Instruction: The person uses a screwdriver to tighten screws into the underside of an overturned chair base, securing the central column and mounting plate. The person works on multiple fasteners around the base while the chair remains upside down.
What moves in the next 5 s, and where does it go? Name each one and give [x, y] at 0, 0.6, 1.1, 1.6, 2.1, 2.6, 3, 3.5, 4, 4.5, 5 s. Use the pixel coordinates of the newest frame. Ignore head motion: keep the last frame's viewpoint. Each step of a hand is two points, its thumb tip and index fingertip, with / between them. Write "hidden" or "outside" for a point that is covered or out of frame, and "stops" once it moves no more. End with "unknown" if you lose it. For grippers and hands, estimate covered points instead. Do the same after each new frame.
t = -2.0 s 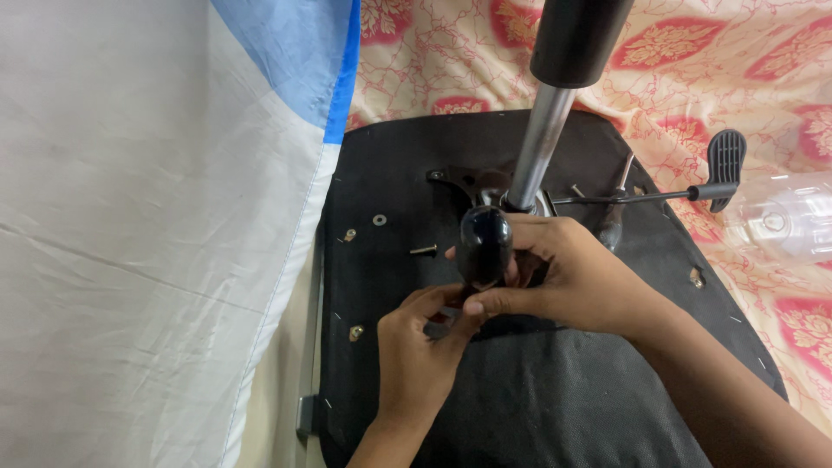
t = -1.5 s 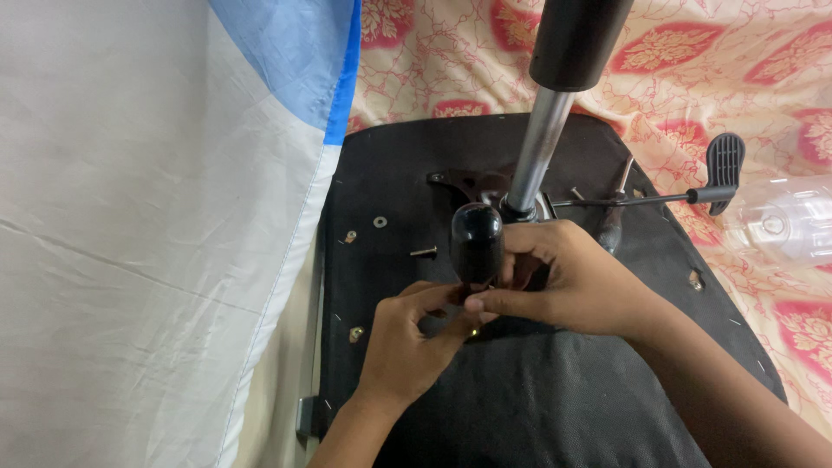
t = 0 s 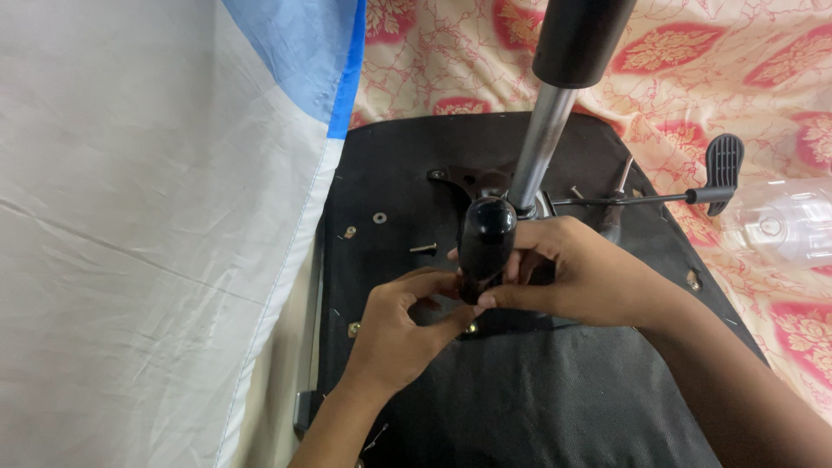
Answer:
left hand: [479, 308]/[473, 288] [482, 316]/[470, 304] [479, 310]/[468, 290] [479, 317]/[473, 290] [485, 303]/[465, 281] [479, 301]/[461, 274] [478, 304]/[465, 279] [478, 303]/[460, 275] [484, 303]/[467, 275] [480, 302]/[463, 269] [490, 307]/[456, 276]
right hand: [491, 304]/[503, 285] [483, 313]/[461, 279] [476, 316]/[486, 268] [482, 310]/[495, 287] [487, 307]/[468, 275] [471, 309]/[477, 273] [479, 306]/[501, 284] [472, 315]/[484, 273] [475, 304]/[457, 275] [475, 312]/[473, 279] [466, 310]/[485, 276]

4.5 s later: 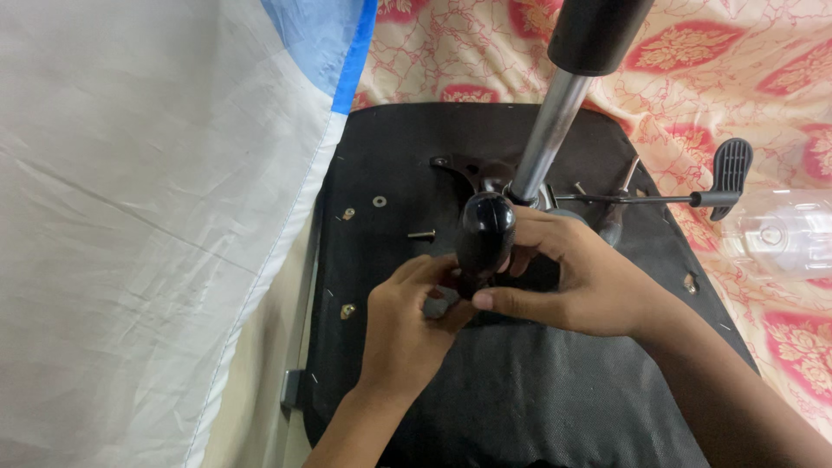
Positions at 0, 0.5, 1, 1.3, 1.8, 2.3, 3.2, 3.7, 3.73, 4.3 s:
black-handled screwdriver: [482, 247] [485, 247] [497, 251] [493, 247] [481, 241] [480, 228] [495, 227] [499, 234] [501, 233] [489, 234]
left hand: [486, 296]/[470, 261] [496, 301]/[463, 267] [488, 300]/[472, 290] [495, 296]/[476, 283] [474, 297]/[475, 272] [491, 286]/[470, 269] [476, 279]/[459, 253] [490, 281]/[479, 257] [488, 281]/[479, 258] [494, 289]/[479, 262]
right hand: [481, 305]/[481, 271] [472, 303]/[493, 269] [484, 305]/[460, 263] [483, 300]/[474, 267] [487, 288]/[498, 276] [473, 290]/[491, 256] [486, 276]/[467, 228] [476, 292]/[499, 261] [476, 291]/[488, 252] [480, 292]/[491, 261]

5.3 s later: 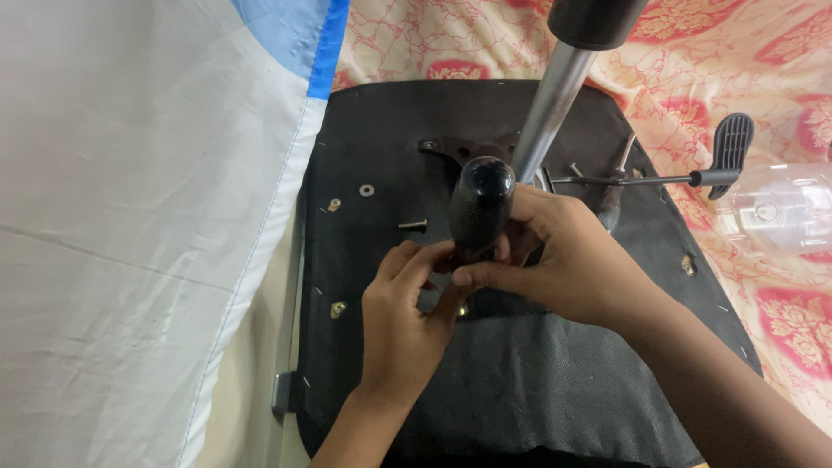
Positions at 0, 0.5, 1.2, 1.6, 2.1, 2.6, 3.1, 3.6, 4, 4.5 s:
black-handled screwdriver: [478, 218] [482, 219] [477, 221] [494, 237] [464, 228] [495, 241] [506, 235] [491, 229] [456, 236] [478, 255]
left hand: [474, 272]/[460, 246] [469, 278]/[463, 247] [522, 262]/[505, 239] [522, 249]/[519, 264] [518, 245]/[503, 249] [532, 248]/[530, 245] [535, 272]/[532, 268] [522, 254]/[513, 258] [511, 229]/[497, 225] [521, 257]/[518, 242]
right hand: [463, 282]/[481, 246] [479, 268]/[452, 227] [469, 270]/[477, 228] [527, 193]/[430, 182] [457, 222]/[422, 186] [482, 208]/[477, 207] [486, 135]/[505, 250] [524, 127]/[479, 226] [452, 118]/[439, 213] [404, 157]/[478, 307]

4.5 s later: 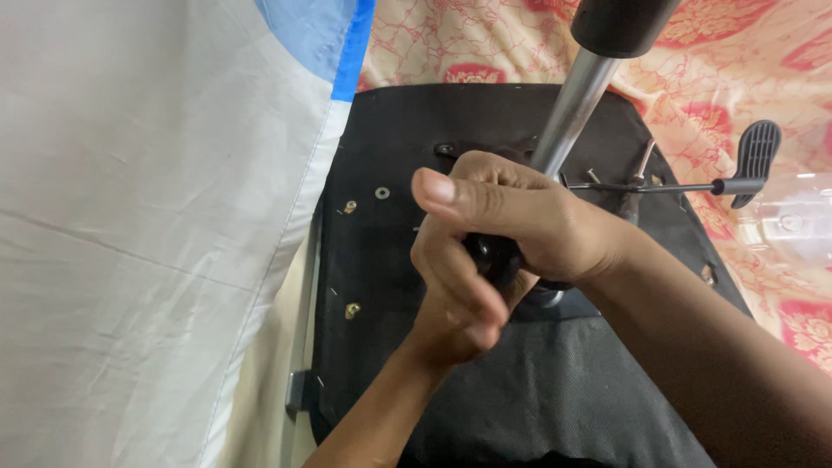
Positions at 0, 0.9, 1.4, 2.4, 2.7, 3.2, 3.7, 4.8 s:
black-handled screwdriver: [494, 256] [483, 235] [476, 236] [500, 239] [487, 235] [466, 247] [447, 259] [507, 240]
left hand: [535, 259]/[531, 244] [520, 243]/[502, 190] [530, 255]/[516, 236] [536, 263]/[531, 260] [527, 276]/[508, 280] [527, 261]/[526, 254] [507, 243]/[500, 241] [556, 243]/[544, 259]
right hand: [426, 160]/[495, 308] [466, 129]/[484, 249] [496, 138]/[466, 254] [450, 150]/[490, 252] [423, 145]/[502, 236] [491, 130]/[474, 244] [407, 151]/[418, 255] [559, 89]/[529, 203]

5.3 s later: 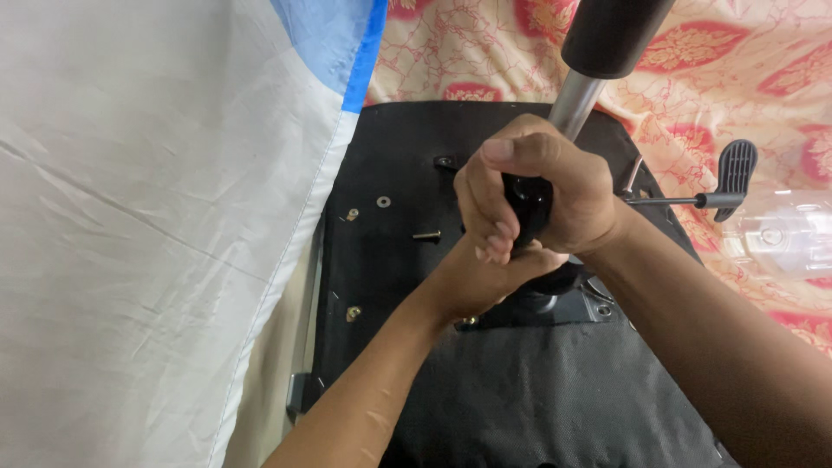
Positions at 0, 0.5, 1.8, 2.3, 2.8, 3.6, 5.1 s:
black-handled screwdriver: [526, 213] [511, 221] [501, 246] [486, 226] [484, 252] [477, 254] [688, 357]
left hand: [565, 255]/[545, 259] [548, 261]/[518, 274] [546, 254]/[530, 273] [524, 249]/[527, 242] [526, 260]/[512, 280] [518, 265]/[507, 254] [549, 377]/[533, 357]
right hand: [494, 143]/[523, 223] [522, 114]/[516, 195] [520, 126]/[515, 206] [452, 130]/[472, 219] [455, 141]/[486, 219] [399, 213]/[473, 292] [783, 334]/[669, 344]

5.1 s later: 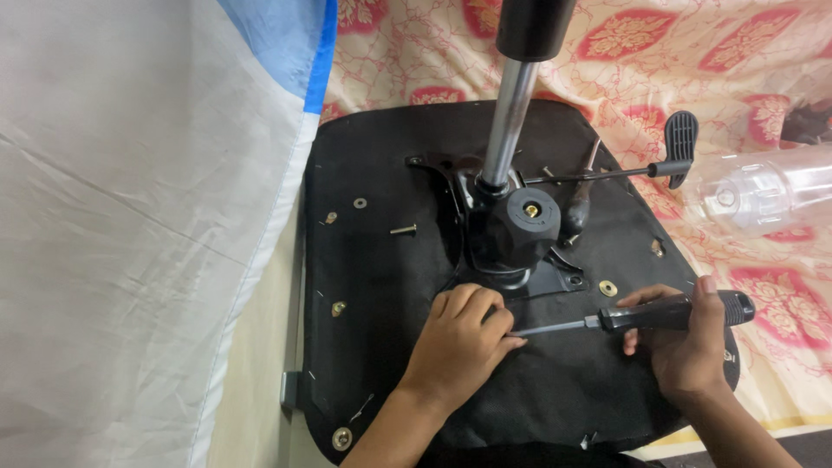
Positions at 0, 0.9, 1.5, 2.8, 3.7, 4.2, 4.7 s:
black-handled screwdriver: [650, 316] [651, 321] [640, 315] [651, 293] [616, 194] [501, 114] [449, 144]
brass screw: [404, 230] hidden hidden hidden [441, 211] [411, 158] [401, 149]
left hand: [524, 348]/[507, 331] [447, 241]/[428, 220] [428, 226]/[426, 216] [527, 291]/[524, 278] [439, 212]/[444, 189] [412, 158]/[411, 146] [398, 148]/[399, 137]
right hand: [723, 280]/[634, 308] [722, 288]/[642, 318] [701, 279]/[628, 309] [706, 258]/[649, 285] [630, 189]/[626, 156] [473, 111]/[494, 96] [415, 156]/[438, 127]

